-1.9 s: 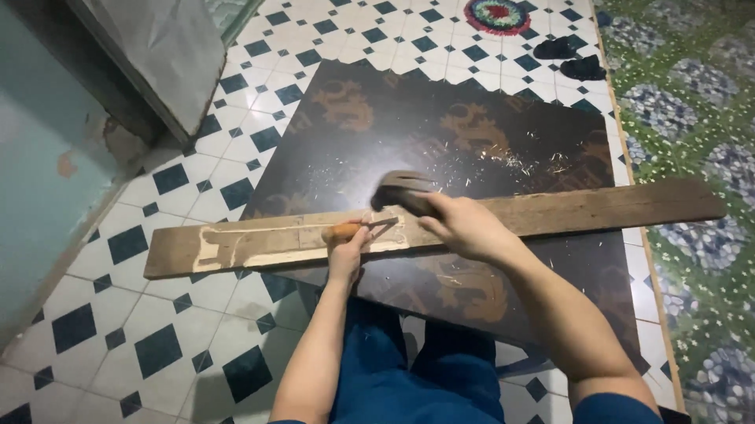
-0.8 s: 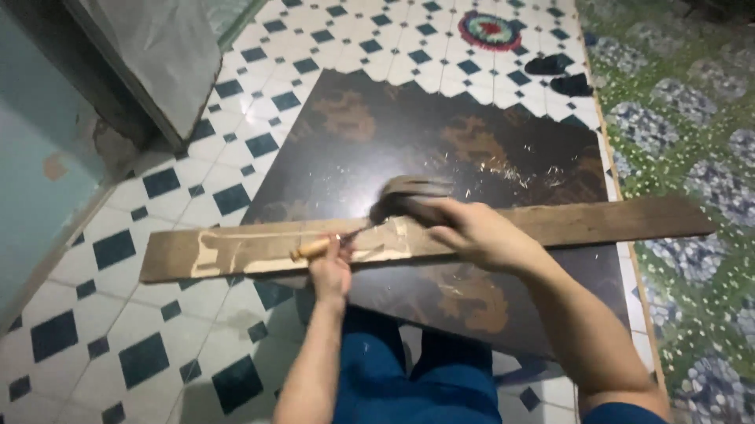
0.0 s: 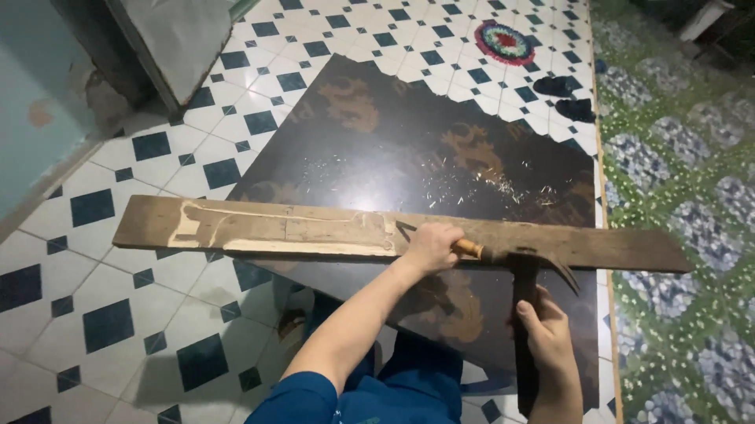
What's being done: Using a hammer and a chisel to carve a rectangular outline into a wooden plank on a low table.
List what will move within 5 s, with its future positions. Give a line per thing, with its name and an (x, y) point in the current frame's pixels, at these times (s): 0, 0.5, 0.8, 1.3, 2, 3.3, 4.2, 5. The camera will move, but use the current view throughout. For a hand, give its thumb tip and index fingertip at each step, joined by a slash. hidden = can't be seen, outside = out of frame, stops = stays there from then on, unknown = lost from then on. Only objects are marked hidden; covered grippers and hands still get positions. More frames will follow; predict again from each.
claw hammer with dark wooden handle: (525, 300) (534, 295) (501, 266) (508, 302) (501, 290) (499, 294) (499, 296) (504, 239)
chisel with orange wooden handle: (441, 239) (439, 232) (433, 233) (435, 236) (442, 234) (438, 233) (432, 235) (351, 197)
left hand: (457, 252)/(454, 246) (466, 237)/(452, 241) (459, 238)/(453, 238) (452, 238)/(450, 239) (451, 240)/(453, 239) (449, 235)/(450, 238) (447, 234)/(449, 235) (377, 194)/(378, 195)
right hand: (519, 301)/(515, 290) (522, 299)/(524, 283) (501, 268)/(508, 259) (510, 279)/(504, 284) (508, 279)/(502, 275) (501, 278)/(494, 274) (496, 276)/(490, 274) (494, 230)/(505, 227)

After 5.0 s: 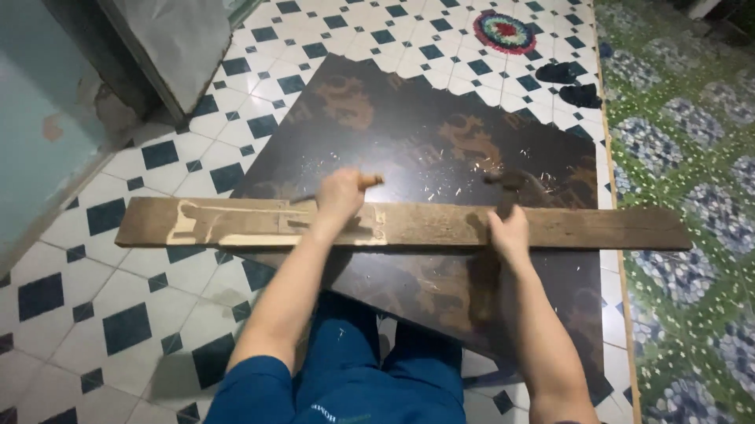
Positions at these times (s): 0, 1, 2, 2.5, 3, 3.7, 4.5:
claw hammer with dark wooden handle: (500, 224) (471, 215) (479, 258) (477, 227) (471, 210) (478, 212) (471, 252)
chisel with orange wooden handle: (342, 188) (342, 212) (359, 176) (390, 205) (396, 209) (394, 213) (357, 181)
long carved wooden plank: (403, 225) (414, 231) (403, 253) stops
left hand: (368, 184)/(369, 185) (363, 208)/(363, 214) (356, 166)/(364, 159) (407, 207)/(402, 189) (417, 215)/(417, 196) (415, 217)/(414, 201) (347, 165)/(351, 169)
right hand: (489, 216)/(501, 212) (454, 202)/(458, 204) (460, 240)/(467, 244) (464, 217)/(468, 217) (454, 215)/(461, 196) (459, 218)/(467, 207) (453, 239)/(454, 249)

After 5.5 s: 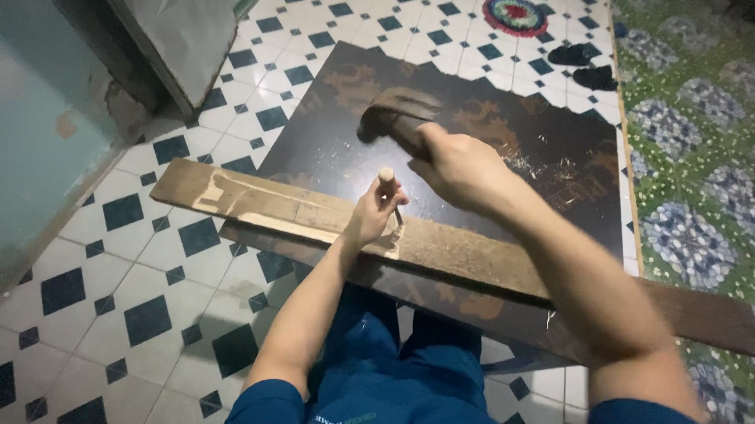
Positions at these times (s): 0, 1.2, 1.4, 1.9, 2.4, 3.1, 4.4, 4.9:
claw hammer with dark wooden handle: (421, 144) (539, 270) (538, 268) (552, 262) (556, 256) (534, 275) (532, 310) (525, 310)
chisel with orange wooden handle: (390, 196) (449, 238) (451, 234) (452, 229) (447, 214) (453, 232) (448, 242) (447, 244)
left hand: (405, 193)/(399, 185) (486, 263)/(466, 244) (486, 251)/(466, 238) (494, 247)/(469, 239) (485, 216)/(460, 215) (470, 242)/(472, 232) (457, 253)/(454, 254) (455, 256)/(453, 255)
right hand: (418, 168)/(425, 140) (531, 255)/(529, 267) (527, 258)/(523, 276) (536, 252)/(536, 273) (536, 245)/(534, 258) (530, 252)/(525, 254) (518, 300)/(521, 307) (512, 302)/(514, 311)

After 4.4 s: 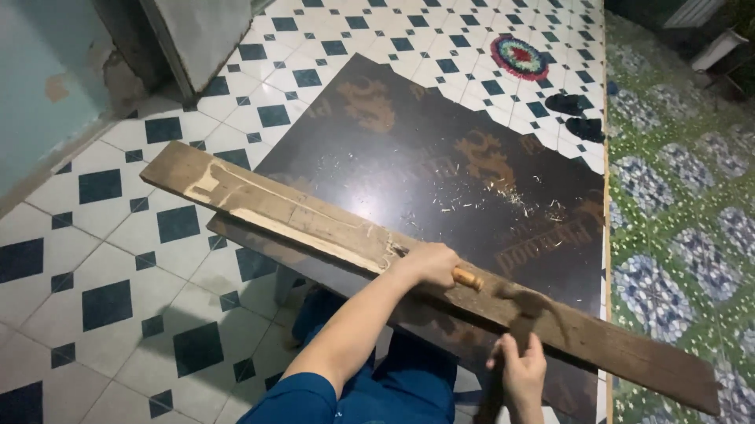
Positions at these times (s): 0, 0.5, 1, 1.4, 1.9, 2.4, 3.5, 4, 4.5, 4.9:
claw hammer with dark wooden handle: (512, 345) (506, 344) (503, 340) (502, 319) (496, 317) (477, 282) (442, 251) (417, 271) (467, 280) (468, 287)
chisel with orange wooden handle: (439, 266) (438, 269) (433, 258) (381, 219) (380, 226) (386, 230) (368, 240) (355, 225) (342, 212) (346, 225)
left hand: (447, 279)/(444, 279) (444, 281)/(442, 280) (437, 270)/(440, 269) (389, 204)/(383, 223) (393, 219)/(385, 232) (403, 224)/(390, 236) (380, 221)/(378, 245) (385, 247)/(377, 250) (351, 207)/(342, 217) (354, 217)/(342, 224)
right hand: (500, 334)/(501, 341) (494, 335)/(494, 344) (495, 332)/(503, 334) (498, 307)/(498, 303) (489, 304)/(489, 300) (464, 275)/(465, 273) (428, 261)/(434, 256) (409, 281)/(415, 269) (446, 280)/(442, 272) (456, 277)/(454, 286)

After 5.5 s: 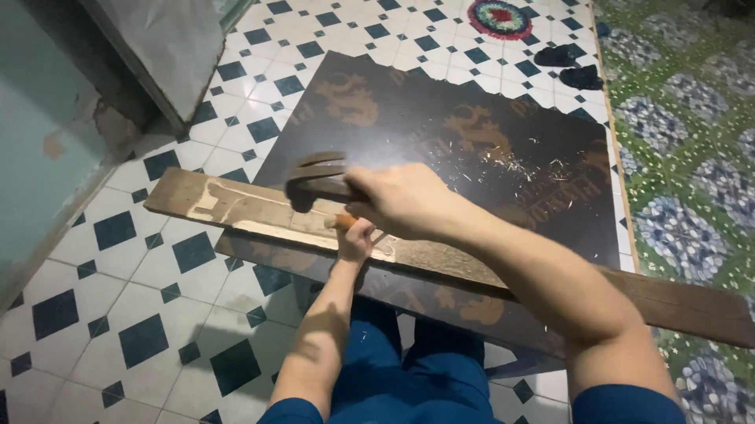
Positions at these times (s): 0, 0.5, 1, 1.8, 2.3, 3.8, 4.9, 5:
claw hammer with dark wooden handle: (363, 192) (369, 175) (399, 182) (411, 188) (387, 182) (481, 265) (429, 225) (442, 227)
left hand: (376, 224)/(360, 234) (387, 230)/(376, 236) (365, 194)/(368, 208) (352, 224)/(343, 221) (358, 212)/(357, 213) (366, 223)/(361, 223) (381, 223)/(376, 224) (363, 217)/(359, 219)
right hand: (357, 209)/(355, 186) (328, 197)/(332, 195) (357, 198)/(361, 191) (371, 211)/(364, 199) (347, 205)/(340, 191) (466, 258)/(464, 261) (408, 231)/(406, 216) (419, 231)/(416, 210)

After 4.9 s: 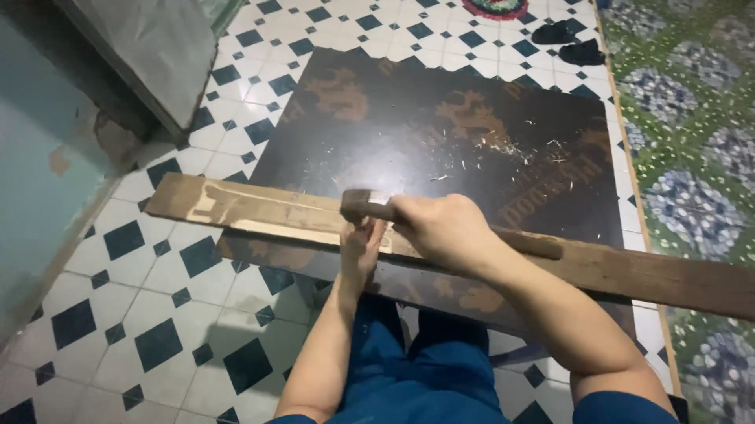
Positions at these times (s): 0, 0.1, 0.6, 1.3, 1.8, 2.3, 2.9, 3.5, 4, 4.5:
claw hammer with dark wooden handle: (419, 221) (434, 222) (503, 269) (514, 282) (552, 290) (550, 286) (503, 283) (513, 285) (529, 288) (513, 280)
chisel with orange wooden handle: (366, 225) (360, 226) (421, 251) (432, 237) (451, 237) (439, 225) (435, 237) (436, 224) (450, 246) (401, 229)
left hand: (378, 221)/(373, 222) (360, 216)/(356, 218) (446, 262)/(446, 248) (454, 243)/(460, 242) (463, 245)/(462, 250) (448, 233)/(452, 236) (445, 243)/(456, 240) (446, 232)/(456, 231) (467, 244)/(459, 253) (420, 219)/(424, 228)
right hand: (398, 228)/(396, 214) (411, 227)/(407, 206) (492, 256)/(490, 255) (508, 272)/(507, 284) (550, 276)/(558, 268) (544, 271)/(551, 258) (504, 268)/(504, 279) (506, 274)/(504, 282) (530, 266)/(534, 273) (509, 268)/(506, 269)

